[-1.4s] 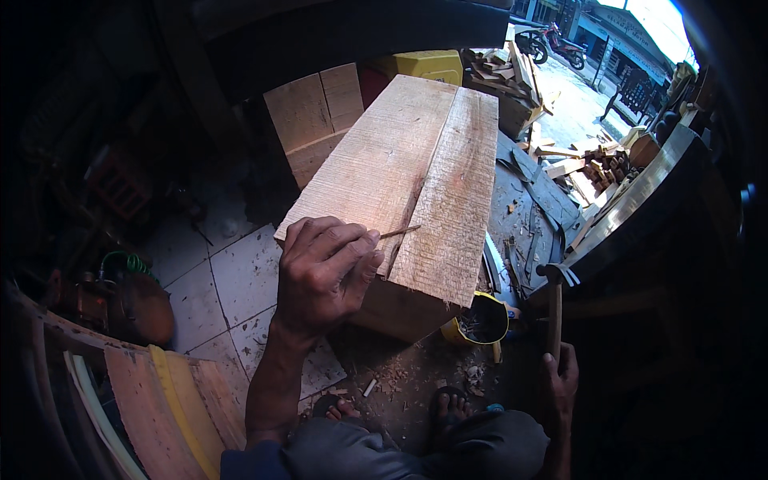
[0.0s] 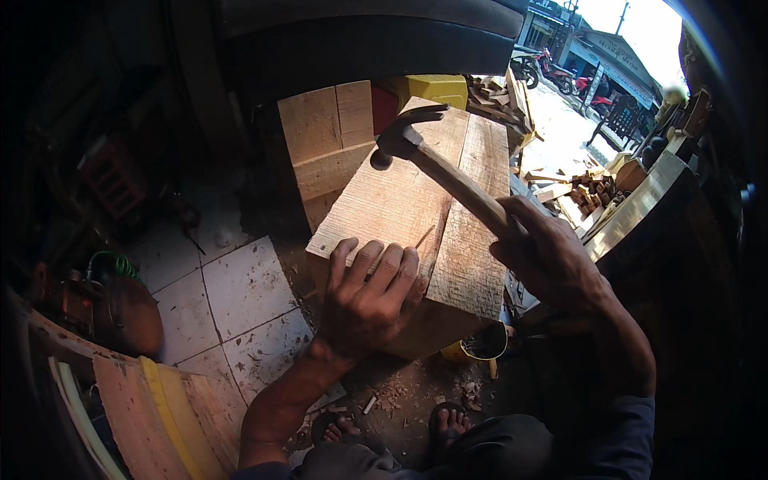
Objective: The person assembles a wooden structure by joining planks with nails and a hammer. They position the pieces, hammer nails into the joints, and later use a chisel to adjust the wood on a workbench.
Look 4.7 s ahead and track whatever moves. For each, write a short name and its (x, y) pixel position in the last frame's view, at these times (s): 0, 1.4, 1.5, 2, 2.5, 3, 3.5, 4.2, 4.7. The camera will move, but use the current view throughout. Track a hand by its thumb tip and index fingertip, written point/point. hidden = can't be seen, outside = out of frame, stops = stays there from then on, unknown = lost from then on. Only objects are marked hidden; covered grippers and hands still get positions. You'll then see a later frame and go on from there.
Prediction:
claw hammer with wooden handle: (450, 178) (541, 228) (530, 241) (536, 251) (522, 257) (439, 222) (494, 125) (465, 195) (441, 165)
long rusty nail: (424, 238) (432, 237) (439, 246) (366, 254) (349, 253) (354, 241) (349, 239) (340, 255) (340, 255)
left hand: (413, 279)/(410, 253) (409, 247)/(395, 243) (402, 241)/(389, 236) (351, 228)/(338, 221) (361, 230)/(353, 215) (367, 234)/(358, 224) (357, 238)/(355, 229) (310, 194)/(324, 188) (307, 210)/(327, 204)
right hand: (494, 254)/(491, 208) (539, 309)/(537, 276) (533, 313)/(530, 280) (534, 319)/(528, 297) (524, 331)/(524, 298) (502, 316)/(491, 248) (538, 238)/(532, 171) (523, 272)/(516, 219) (515, 255)/(504, 194)

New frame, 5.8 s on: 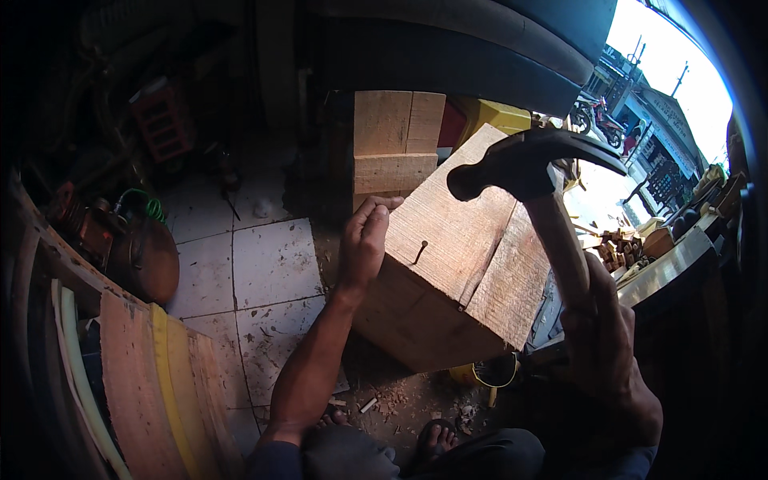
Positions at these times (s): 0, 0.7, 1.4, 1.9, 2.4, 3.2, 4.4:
claw hammer with wooden handle: (550, 216) (512, 244) (511, 188) (522, 197) (476, 262) (580, 182) (628, 174)
right hand: (551, 323)/(561, 259) (560, 311)/(563, 256) (557, 278)/(550, 225) (557, 280)/(561, 228) (538, 306)/(546, 263) (565, 279)/(570, 251) (601, 272)/(583, 274)

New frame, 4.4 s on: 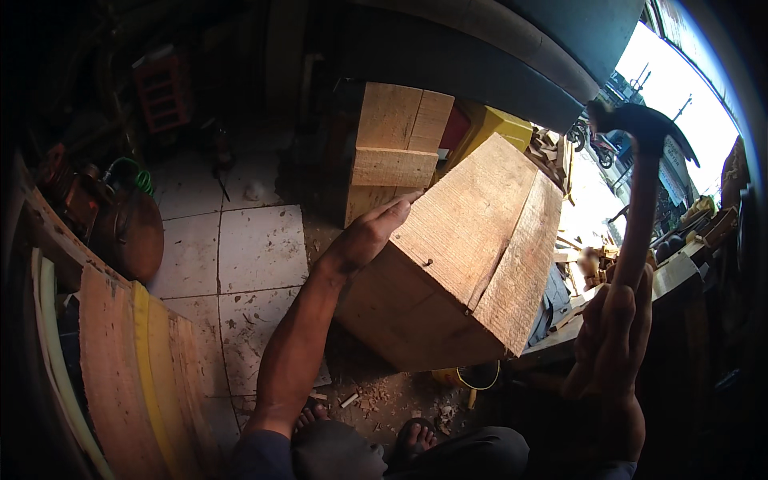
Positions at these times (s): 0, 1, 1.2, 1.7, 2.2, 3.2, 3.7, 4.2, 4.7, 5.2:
claw hammer with wooden handle: (643, 198) (498, 276) (497, 290) (511, 347) (517, 385) (418, 425) (419, 423) (420, 425) (436, 418) (479, 405)
wooden plank structure: (474, 242) (474, 242) (474, 242) (493, 249) (493, 250) (491, 257) stops
left hand: (407, 201)/(428, 194) (412, 209)/(434, 203) (406, 202)/(426, 201) (389, 213)/(400, 211) (373, 217)/(390, 207) (345, 379)/(351, 368) (340, 387)/(347, 375) (346, 370)/(347, 360) (459, 276)/(456, 255) (471, 282)/(467, 258)
right hand: (610, 285)/(592, 287) (523, 349)/(543, 343) (525, 348)/(539, 341) (524, 323)/(512, 343) (488, 339)/(475, 336) (426, 440)/(422, 447) (425, 440)/(424, 445) (423, 439)/(423, 442) (441, 436)/(442, 441) (482, 431)/(483, 437)

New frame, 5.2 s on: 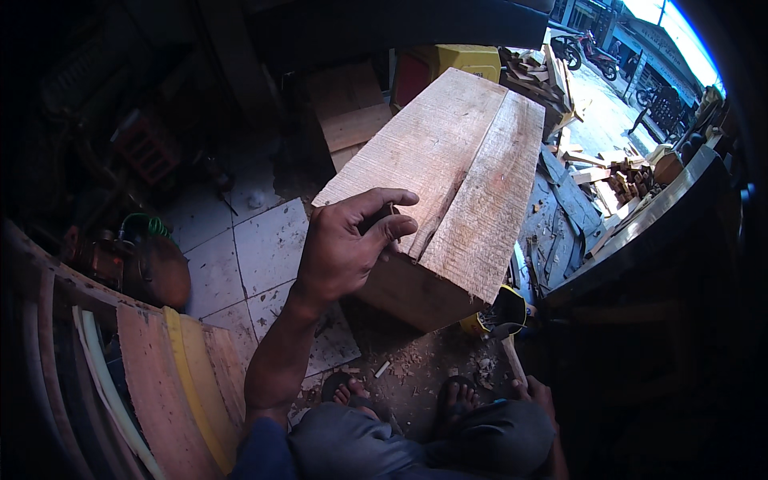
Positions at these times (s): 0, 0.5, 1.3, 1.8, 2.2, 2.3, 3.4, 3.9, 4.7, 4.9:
claw hammer with wooden handle: (511, 354) (571, 243) (533, 125) (529, 138) (581, 66) (679, 72) (671, 212) (544, 329) (560, 202) (561, 107)
wooden plank structure: (444, 192) (444, 192) (444, 192) (444, 192) (444, 192) (444, 192) (444, 192) (443, 198) (425, 188) (425, 188)
left hand: (415, 222)/(413, 200) (409, 219)/(409, 196) (405, 227)/(388, 160) (336, 138)/(312, 126) (382, 159)/(363, 177) (383, 158)/(366, 180) (357, 156)/(357, 163) (316, 180)/(342, 173) (410, 242)/(424, 236) (411, 244)/(421, 237)
right hand: (518, 382)/(522, 388) (577, 313)/(579, 292) (575, 252)/(566, 165) (596, 240)/(597, 158) (616, 237)/(619, 151) (607, 249)/(606, 173) (637, 257)/(637, 230) (495, 279)/(488, 278) (582, 274)/(579, 223) (582, 238)/(574, 167)

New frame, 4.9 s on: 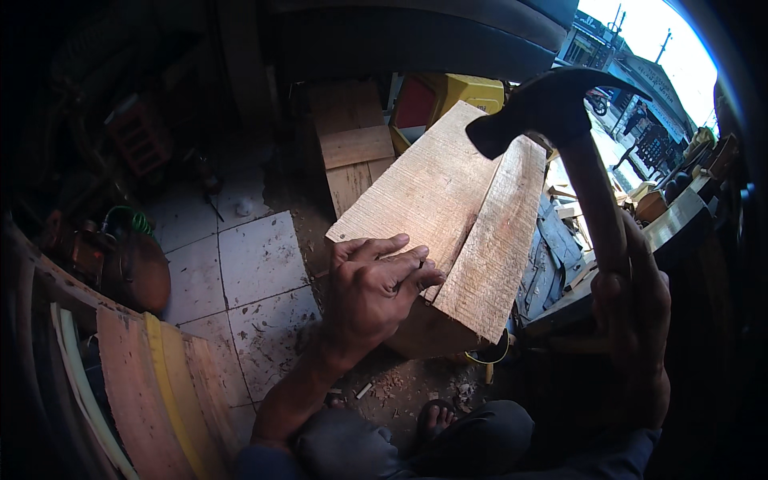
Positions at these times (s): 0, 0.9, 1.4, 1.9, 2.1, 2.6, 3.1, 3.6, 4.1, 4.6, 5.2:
claw hammer with wooden handle: (584, 168) (581, 168) (649, 113) (501, 265) (658, 141) (500, 289) (534, 256) (583, 228) (491, 294) (491, 311) (539, 350)
left hand: (422, 276)/(431, 271) (385, 193)/(368, 192) (384, 199)/(371, 208) (391, 199)/(381, 202) (379, 198)/(367, 208) (388, 198)/(376, 209) (385, 197)/(374, 205) (385, 198)/(373, 205) (385, 200)/(373, 208) (386, 192)/(379, 197) (279, 164)/(294, 162)
right hand: (588, 286)/(587, 222) (610, 278)/(611, 213) (619, 249)/(619, 184) (583, 307)/(584, 239) (622, 272)/(614, 219) (573, 329)/(577, 268) (571, 322)/(579, 268) (556, 334)/(565, 282) (542, 347)/(546, 299) (530, 363)/(532, 322) (522, 385)/(526, 374)

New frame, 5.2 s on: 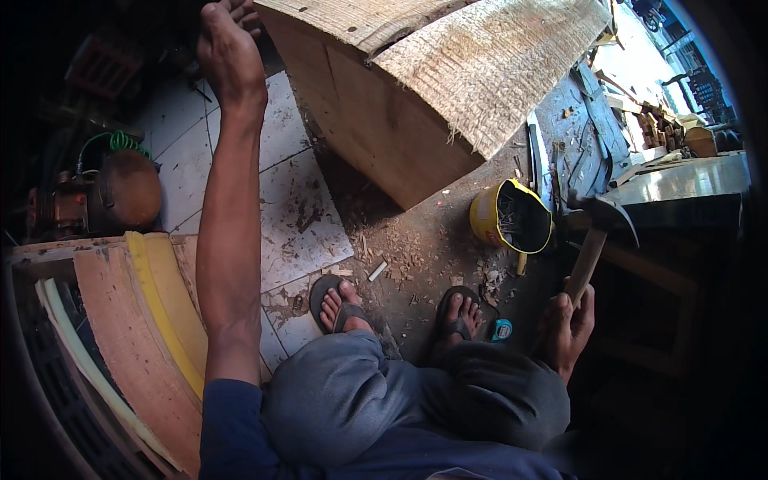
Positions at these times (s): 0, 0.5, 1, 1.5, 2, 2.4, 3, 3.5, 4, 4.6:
claw hammer with wooden handle: (589, 254) (564, 279) (520, 269) (508, 253) (432, 278) stops
yellow nail container: (512, 217) (512, 217) (512, 217) (512, 217) (512, 217) (481, 186) (467, 179) stops
hand saw with blue handle: (539, 162) (539, 162) (539, 162) (539, 162) (539, 162) (539, 162) (544, 164) (549, 163) (561, 167) (561, 167)
left hand: (219, 10)/(246, 4) (376, 241)/(368, 234) (387, 249)/(384, 250) (387, 239)/(388, 231) (370, 246)/(370, 241) (378, 247)/(376, 246) (371, 248)/(361, 237) (383, 253)/(383, 247) (403, 263)/(405, 260) (407, 264)/(408, 261)
right hand: (561, 295)/(565, 279) (512, 280)/(518, 285) (492, 281)/(497, 277) (490, 270)/(496, 267) (478, 269)/(490, 257) (478, 255)/(489, 222) (539, 202)/(540, 206) (533, 198)/(537, 206) (477, 249)/(475, 252) (483, 234)/(486, 238)

